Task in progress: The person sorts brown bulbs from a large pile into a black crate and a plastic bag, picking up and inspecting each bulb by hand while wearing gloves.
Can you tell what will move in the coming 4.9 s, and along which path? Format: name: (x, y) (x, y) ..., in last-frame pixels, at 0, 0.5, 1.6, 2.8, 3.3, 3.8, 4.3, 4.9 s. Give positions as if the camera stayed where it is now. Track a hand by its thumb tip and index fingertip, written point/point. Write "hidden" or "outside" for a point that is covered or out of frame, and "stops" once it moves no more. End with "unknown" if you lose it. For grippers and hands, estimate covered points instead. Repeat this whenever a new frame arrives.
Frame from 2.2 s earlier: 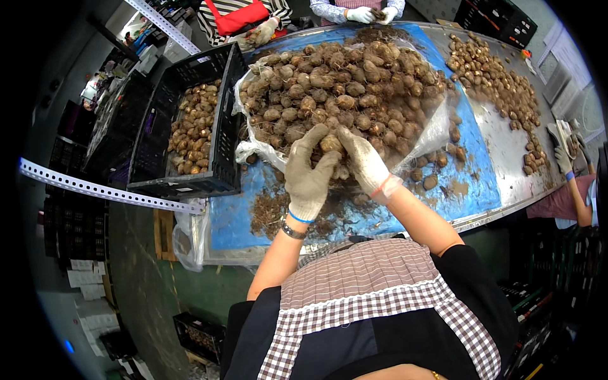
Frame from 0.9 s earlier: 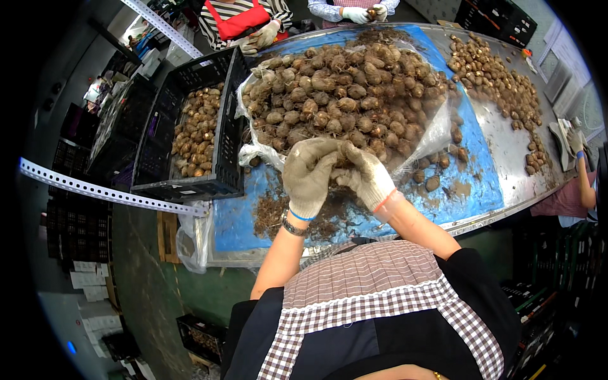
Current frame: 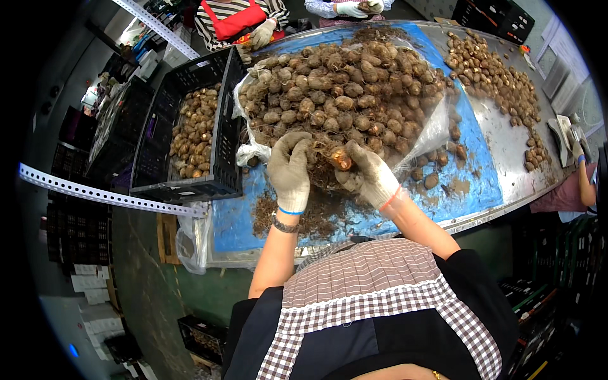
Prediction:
brown bulb: (339, 158) (343, 166) (344, 157) (343, 167) (433, 113) hidden hidden hidden
left hand: (306, 146)/(307, 139) (330, 158)/(326, 148) (318, 158)/(311, 153) (327, 166)/(328, 150) (298, 177)/(299, 172) (310, 181)/(298, 168) (307, 190)/(302, 181) (321, 185)/(320, 178)
right hand: (353, 145)/(339, 152) (353, 149)/(336, 158) (356, 145)/(333, 156) (341, 179)/(343, 136) (439, 120)/(428, 111) (428, 115)/(441, 108) (451, 128)/(449, 119) (438, 139)/(445, 123)

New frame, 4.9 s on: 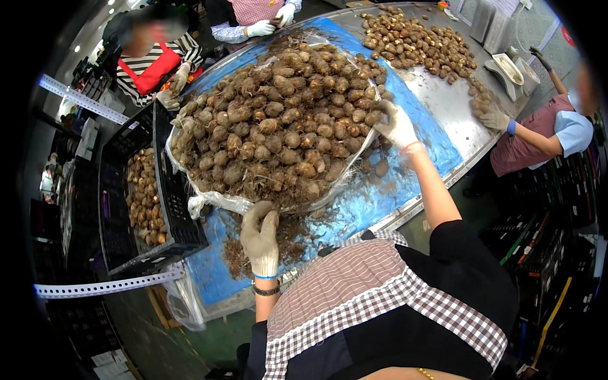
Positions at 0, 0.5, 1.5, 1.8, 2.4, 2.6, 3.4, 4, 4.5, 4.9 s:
brown bulb: (374, 118) (312, 165) (274, 180) (278, 166) (281, 167) (275, 171) (278, 173) (296, 178) (328, 144) hidden
left hand: (272, 214)/(269, 207) (307, 176)/(299, 160) (261, 169)/(280, 174) (255, 173)/(266, 166) (279, 180)/(266, 167) (277, 181)/(265, 167) (272, 184)/(263, 168) (268, 175)/(269, 174) (273, 182)/(275, 182) (283, 188)/(275, 182)
right hand: (375, 124)/(378, 106) (308, 149)/(302, 145) (272, 171)/(263, 150) (286, 154)/(282, 138) (293, 174)/(293, 156) (292, 172)/(293, 161) (292, 161)/(289, 152) (304, 184)/(301, 151) (342, 138)/(336, 125) (368, 111)/(371, 96)

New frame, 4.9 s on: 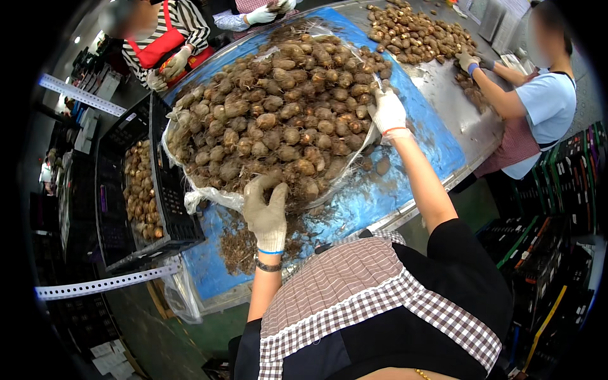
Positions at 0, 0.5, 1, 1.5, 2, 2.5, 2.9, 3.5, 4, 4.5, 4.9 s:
brown bulb: hidden (303, 159) (275, 181) (272, 164) hidden hidden hidden hidden hidden hidden hidden
brown bulb: hidden hidden hidden hidden hidden hidden (296, 156) (286, 160) (279, 162) (277, 175) (285, 174)
left hand: (281, 186)/(273, 179) (302, 166)/(279, 151) (267, 165)/(286, 175) (274, 170)/(266, 168) (283, 197)/(273, 188) (300, 193)/(293, 180) (302, 172)/(275, 157) (266, 169)/(269, 170) (275, 171)/(271, 178) (256, 175)/(272, 169) (264, 175)/(269, 177)
right hand: (371, 106)/(375, 92) (310, 140)/(303, 135) (271, 167)/(257, 153) (278, 150)/(269, 150) (387, 77)/(379, 72) (352, 94)/(358, 85) (305, 134)/(302, 138) (279, 170)/(278, 168) (277, 159)/(284, 166) (276, 162)/(281, 164) (281, 151)/(275, 159)

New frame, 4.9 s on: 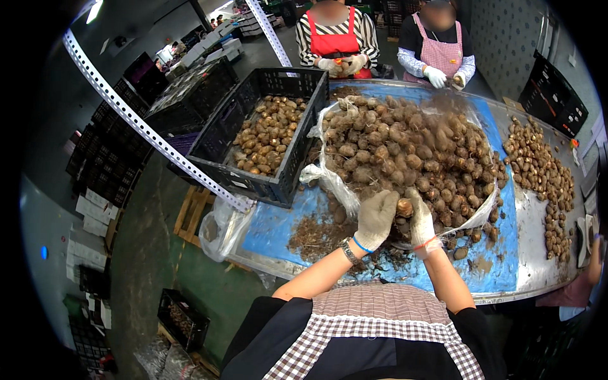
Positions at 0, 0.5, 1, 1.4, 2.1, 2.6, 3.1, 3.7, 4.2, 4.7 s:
brown bulb: hidden hidden hidden hidden (468, 186) (405, 198) (412, 200) (419, 218) (417, 215) (468, 201)
left hand: (394, 196)/(393, 201) (408, 208)/(400, 191) (406, 211)/(401, 211) (395, 219)/(395, 205) (410, 215)/(409, 202) (397, 190)/(402, 195) (391, 188)/(397, 190) (408, 205)/(414, 212) (409, 207)/(411, 209) (409, 206)/(409, 217)
right hand: (414, 189)/(402, 193) (415, 191)/(395, 194) (419, 207)/(414, 203) (493, 186)/(498, 181) (470, 184)/(472, 181) (412, 197)/(410, 185) (419, 203)/(414, 190) (423, 218)/(423, 209) (428, 208)/(418, 207) (473, 205)/(465, 192)

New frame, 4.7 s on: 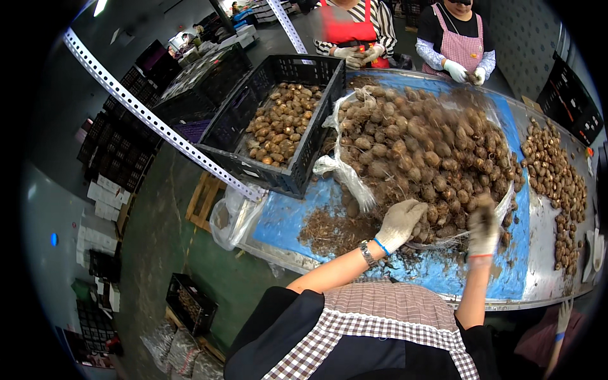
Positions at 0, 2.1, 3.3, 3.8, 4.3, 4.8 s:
brown bulb: hidden (405, 193) (429, 205) (439, 209) (439, 210) (446, 218)
left hand: (423, 205)/(422, 217) (396, 184)/(403, 188) (430, 207)/(428, 190) (408, 191)/(411, 190) (437, 209)/(440, 199) (445, 215)/(446, 203)
right hand: (487, 209)/(481, 194) (421, 191)/(404, 185) (430, 217)/(438, 196) (437, 220)/(449, 201) (456, 214)/(452, 200) (448, 228)/(461, 199)

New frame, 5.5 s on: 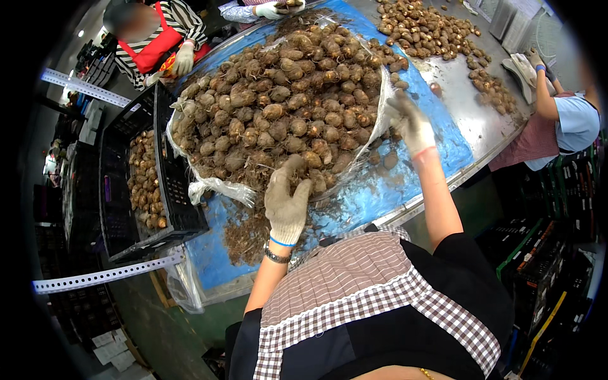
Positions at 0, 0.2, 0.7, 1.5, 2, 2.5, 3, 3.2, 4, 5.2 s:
brown bulb: hidden hidden hidden (311, 165) (285, 167) (274, 170) (272, 167) (269, 172) (274, 173) (269, 184)
left hand: (307, 179)/(300, 165) (308, 180)/(297, 161) (309, 173)/(301, 158) (315, 170)/(298, 146) (300, 174)/(273, 154) (289, 174)/(264, 154) (284, 173)/(262, 155) (283, 174)/(262, 155) (283, 180)/(265, 159) (259, 184)/(262, 170)
right hand: (401, 104)/(393, 96) (352, 125)/(352, 106) (337, 135)/(341, 113) (312, 135)/(308, 138) (288, 159)/(290, 146) (286, 162)/(279, 149) (286, 162)/(280, 142) (279, 163)/(273, 152) (295, 145)/(291, 142) (282, 192)/(265, 170)

